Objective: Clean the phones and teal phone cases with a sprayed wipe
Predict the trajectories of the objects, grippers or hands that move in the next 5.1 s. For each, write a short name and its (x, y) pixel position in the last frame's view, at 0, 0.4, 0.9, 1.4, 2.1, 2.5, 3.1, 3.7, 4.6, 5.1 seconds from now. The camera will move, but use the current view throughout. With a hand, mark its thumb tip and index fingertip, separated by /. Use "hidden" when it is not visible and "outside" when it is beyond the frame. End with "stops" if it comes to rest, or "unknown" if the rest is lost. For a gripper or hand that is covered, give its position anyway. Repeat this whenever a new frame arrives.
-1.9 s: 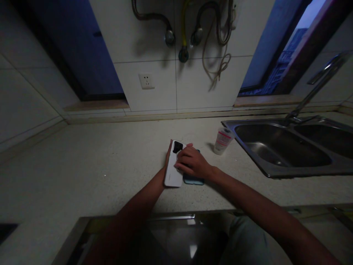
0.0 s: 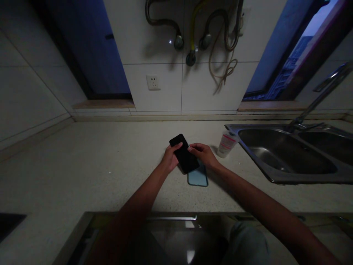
white smartphone: (184, 154) (185, 154) (182, 150) (185, 149) (178, 143) (175, 146) (172, 147) (184, 159) (184, 163) (183, 156)
small white wipe: hidden hidden hidden (192, 163) (194, 157) (195, 156) (195, 148) (195, 140) (186, 147) (196, 145)
left hand: (183, 143)/(182, 142) (184, 145)/(182, 142) (176, 142)/(178, 139) (179, 140)/(181, 140) (181, 140)/(175, 141) (178, 139)/(176, 141) (169, 143)/(173, 140) (186, 153)/(196, 150) (183, 153)/(195, 152) (178, 146)/(188, 143)
right hand: (187, 149)/(187, 149) (188, 147)/(188, 152) (186, 153)/(186, 154) (186, 153)/(187, 154) (184, 159)/(183, 149) (187, 156)/(185, 153) (188, 158)/(186, 159) (198, 143)/(196, 142) (192, 156)/(186, 154) (199, 146)/(197, 147)

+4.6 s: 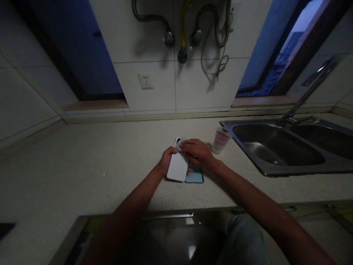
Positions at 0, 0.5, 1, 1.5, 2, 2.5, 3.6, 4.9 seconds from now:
white smartphone: (178, 161) (177, 155) (169, 150) (167, 150) (167, 150) (167, 150) (170, 151) (168, 150)
small white wipe: (180, 145) (190, 143) (188, 153) (186, 156) (179, 157) (179, 154) (184, 161) (186, 158)
left hand: (177, 152)/(189, 150) (172, 144)/(182, 141) (162, 143)/(169, 141) (157, 143)/(165, 139) (157, 143)/(165, 140) (157, 143)/(164, 140) (162, 143)/(169, 142) (160, 140)/(167, 141)
right hand: (186, 154)/(180, 153) (193, 144)/(191, 145) (183, 156)/(179, 150) (184, 159)/(183, 159) (182, 161)/(177, 160) (183, 157)/(178, 157) (181, 163)/(176, 159) (180, 160)/(177, 159)

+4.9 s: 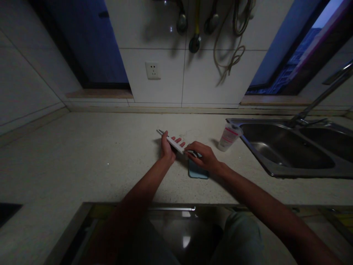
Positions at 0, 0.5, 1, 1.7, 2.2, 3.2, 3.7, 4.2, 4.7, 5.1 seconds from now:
white smartphone: (173, 144) (173, 143) (173, 142) (172, 142) (172, 143) (172, 142) (172, 142) (172, 142) (174, 142) (181, 135)
left hand: (166, 133)/(172, 134) (167, 132)/(172, 134) (169, 131)/(173, 134) (164, 131)/(166, 133) (164, 132)/(166, 134) (165, 131)/(166, 134) (166, 132)/(166, 134) (165, 132)/(166, 134) (173, 132)/(167, 132) (171, 127)/(175, 128)
right hand: (187, 155)/(183, 153) (186, 151)/(186, 152) (183, 157)/(179, 153) (185, 150)/(180, 147) (183, 152)/(180, 147) (183, 152)/(181, 149) (183, 152)/(181, 150) (183, 152)/(181, 149) (181, 155)/(178, 148) (191, 142)/(191, 142)

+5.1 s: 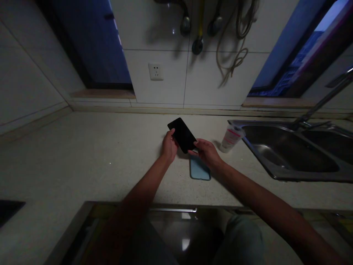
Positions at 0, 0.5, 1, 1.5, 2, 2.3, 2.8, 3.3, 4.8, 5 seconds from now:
white smartphone: (183, 135) (177, 141) (189, 151) (191, 153) (192, 155) (189, 153) (189, 152) (180, 145) (183, 149) (184, 149)
teal phone case: (200, 165) (200, 165) (200, 165) (200, 165) (200, 165) (200, 165) (200, 165) (200, 165) (197, 152) (196, 151)
small white wipe: hidden hidden hidden hidden (190, 135) (182, 148) (189, 137) (192, 160) (201, 156) (198, 156)
left hand: (173, 128)/(176, 128) (162, 129)/(181, 128) (177, 132)/(196, 136) (181, 133)/(197, 136) (183, 134)/(199, 138) (178, 133)/(194, 138) (179, 132)/(193, 137) (169, 130)/(186, 133) (183, 136)/(183, 141) (182, 137)/(183, 141)
right hand: (193, 143)/(193, 143) (189, 147)/(189, 147) (199, 140)/(196, 128) (195, 146)/(189, 131) (195, 143)/(188, 139) (190, 158)/(181, 156) (195, 145)/(189, 144) (197, 158)/(194, 161) (198, 144)/(199, 147) (196, 144)/(197, 146)

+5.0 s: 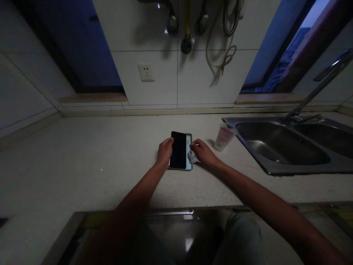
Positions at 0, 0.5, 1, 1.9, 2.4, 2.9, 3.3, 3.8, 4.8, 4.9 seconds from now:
white smartphone: (178, 150) (181, 150) (182, 150) (178, 147) (175, 140) (177, 138) (171, 141) (169, 144) (175, 152) (175, 152)
teal phone case: (188, 152) (181, 150) (180, 151) (178, 147) (175, 142) (177, 140) (170, 142) (170, 145) (175, 153) (175, 153)
small white wipe: (193, 157) (191, 158) (191, 157) (192, 150) (192, 146) (195, 143) (192, 145) (195, 145) (193, 148) (193, 148)
left hand: (175, 138)/(177, 142) (178, 139)/(174, 133) (179, 140)/(178, 140) (170, 131)/(169, 135) (163, 133)/(163, 134) (165, 132)/(166, 130) (161, 131)/(160, 131) (162, 133)/(161, 133) (169, 141)/(166, 148) (170, 142)/(166, 148)
right hand: (190, 144)/(191, 147) (188, 145)/(190, 147) (187, 145)/(188, 146) (182, 152)/(184, 157) (180, 154)/(185, 150) (183, 151)/(188, 147) (192, 144)/(190, 146) (195, 146)/(196, 140) (184, 158)/(185, 162) (184, 158)/(185, 162)

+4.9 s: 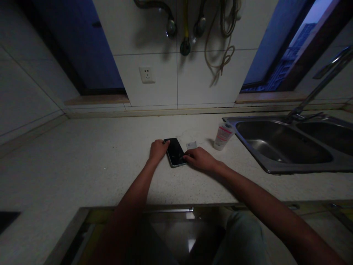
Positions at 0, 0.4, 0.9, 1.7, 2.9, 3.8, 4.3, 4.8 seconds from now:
white smartphone: (175, 152) (174, 153) (172, 153) (174, 153) (176, 143) (174, 141) (177, 148) (179, 149)
teal phone case: (175, 152) (174, 154) (172, 153) (174, 153) (176, 144) (176, 140) (177, 148) (179, 150)
left hand: (170, 141)/(166, 147) (168, 142)/(166, 146) (157, 142)/(156, 146) (182, 151)/(166, 143) (184, 145)/(169, 130) (180, 137)/(165, 130) (174, 134)/(173, 137) (168, 132)/(173, 142)
right hand: (184, 157)/(184, 161) (183, 161)/(185, 166) (225, 119)/(226, 135) (185, 157)/(196, 163) (185, 159)/(194, 164) (186, 155)/(183, 158) (186, 164)/(182, 151) (185, 164)/(183, 155)

